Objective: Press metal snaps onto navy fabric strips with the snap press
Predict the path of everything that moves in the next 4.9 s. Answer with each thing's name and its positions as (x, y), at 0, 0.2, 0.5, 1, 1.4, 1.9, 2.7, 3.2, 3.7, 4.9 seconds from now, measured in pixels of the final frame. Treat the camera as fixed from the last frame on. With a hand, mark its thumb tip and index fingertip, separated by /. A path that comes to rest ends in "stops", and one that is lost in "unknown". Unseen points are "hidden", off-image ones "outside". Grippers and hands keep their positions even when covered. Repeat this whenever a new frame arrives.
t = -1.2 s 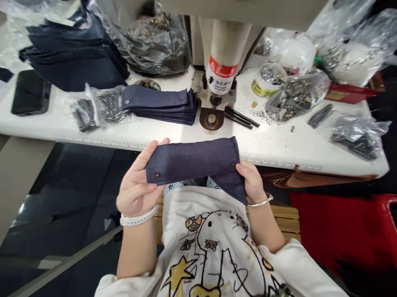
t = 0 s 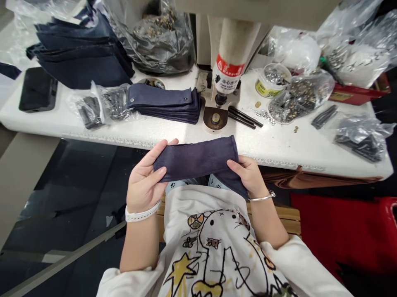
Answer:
navy fabric strip: (195, 159) (197, 157) (200, 156) (202, 152) (199, 153) (198, 154) (122, 61) (164, 93) (161, 94) (161, 94)
navy fabric strip: (234, 183) (234, 183) (234, 183) (234, 183) (234, 183) (234, 183) (232, 177) (228, 174) (214, 159) hidden
left hand: (169, 167)/(165, 142) (171, 167)/(164, 140) (175, 169)/(166, 140) (176, 170)/(171, 137) (172, 173)/(167, 138) (169, 170)/(170, 138) (116, 78)/outside (134, 94)/(128, 64) (208, 164)/(199, 166) unknown
right hand: (228, 161)/(223, 164) (232, 159)/(225, 160) (234, 158)/(229, 163) (233, 155)/(227, 158) (234, 155)/(229, 160) (236, 155)/(228, 160) (232, 172)/(223, 159) (227, 172)/(221, 162) (214, 166)/(223, 164) (256, 123)/(251, 112)

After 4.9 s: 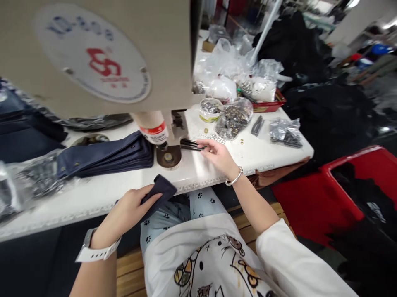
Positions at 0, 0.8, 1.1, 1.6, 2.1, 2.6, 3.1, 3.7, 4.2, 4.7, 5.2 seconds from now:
navy fabric strip: hidden (153, 196) (147, 198) (145, 199) (147, 200) (149, 198) (159, 192) (160, 176) (161, 171) (163, 166) (163, 159)
brass snap cap: (242, 143) (242, 144) (228, 142) (168, 157) (169, 157) (169, 157) (169, 157) (169, 157) (169, 157) (169, 157) hidden
right hand: (205, 152)/(198, 144) (242, 143)/(241, 143) (226, 143)/(227, 139) (167, 155)/(170, 153) (172, 158)/(172, 153) (177, 210)/(183, 199) (179, 200)/(183, 196) (175, 178)/(176, 176) (174, 172)/(175, 173) (171, 167)/(178, 166) (171, 159)/(175, 158)

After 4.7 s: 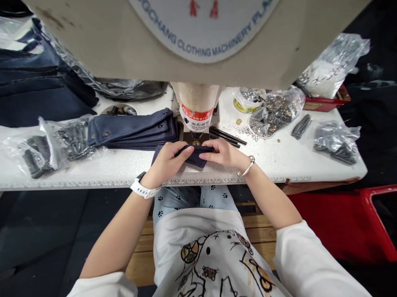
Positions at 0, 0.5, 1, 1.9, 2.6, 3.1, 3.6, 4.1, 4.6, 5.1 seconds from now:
navy fabric strip: (191, 156) (192, 147) (191, 146) (194, 146) stops
left hand: (194, 148)/(184, 160) (191, 136)/(188, 147) (189, 134)/(188, 144) (186, 131)/(187, 144) (187, 134)/(189, 139) (189, 135)/(189, 135) (186, 135)/(189, 134) (187, 136)/(187, 135) (188, 136)/(190, 135) (188, 132)/(189, 130)
right hand: (198, 158)/(204, 158) (198, 148)/(202, 148) (198, 142)/(200, 144) (198, 142)/(199, 142) (198, 141)/(201, 141) (201, 145)/(198, 140) (199, 148)/(198, 141) (201, 147)/(196, 140) (196, 150)/(193, 144) (197, 151)/(194, 144)

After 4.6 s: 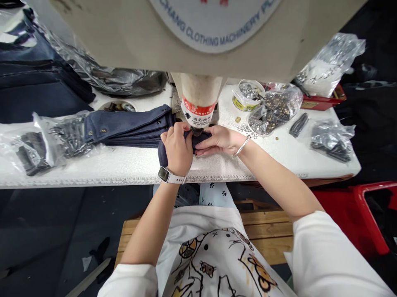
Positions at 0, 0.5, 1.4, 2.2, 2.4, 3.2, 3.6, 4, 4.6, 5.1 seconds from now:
left hand: (188, 133)/(190, 132) (187, 129)/(189, 127) (190, 132)/(192, 126) (198, 145)/(197, 138) (197, 145)/(197, 138) (196, 143)/(197, 138) (197, 145)/(196, 137) (203, 147)/(197, 139) (199, 147)/(194, 151) (196, 146)/(196, 152)
right hand: (196, 147)/(193, 141) (197, 148)/(194, 141) (198, 148)/(196, 140) (196, 136)/(197, 140) (196, 134)/(198, 140) (197, 134)/(201, 138) (196, 134)/(203, 138) (196, 134)/(201, 139) stops

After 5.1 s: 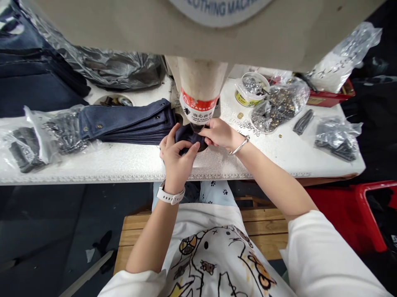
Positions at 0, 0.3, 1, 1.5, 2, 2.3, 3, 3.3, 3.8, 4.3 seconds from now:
right hand: (196, 131)/(200, 135) (195, 131)/(198, 132) (190, 126)/(192, 128) (189, 124)/(194, 129) (190, 123)/(198, 131) stops

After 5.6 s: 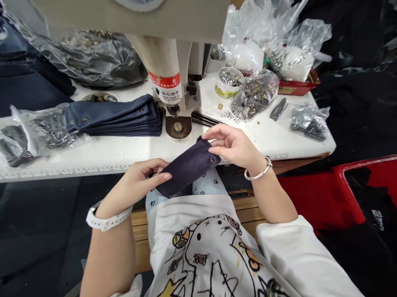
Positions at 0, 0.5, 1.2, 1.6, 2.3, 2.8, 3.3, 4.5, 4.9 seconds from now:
navy fabric strip: (187, 168) (180, 155) (176, 156) (177, 156) (179, 158) stops
brass snap cap: (258, 122) (258, 122) (257, 122) (256, 123) (178, 127) stops
small silver snap ring: hidden hidden hidden hidden hidden hidden (220, 129) (176, 119) (175, 115)
left hand: (173, 174)/(167, 180) (167, 153)/(157, 158) (163, 154)/(154, 154) (163, 154)/(154, 154) (167, 156)/(158, 157) stops
right hand: (211, 151)/(205, 139) (238, 136)/(237, 131) (258, 123)/(256, 123) (258, 122)/(255, 124) (178, 123)/(177, 129) (217, 127)/(218, 125) (224, 130)/(221, 128) (178, 117)/(181, 111) (186, 124)/(184, 112)

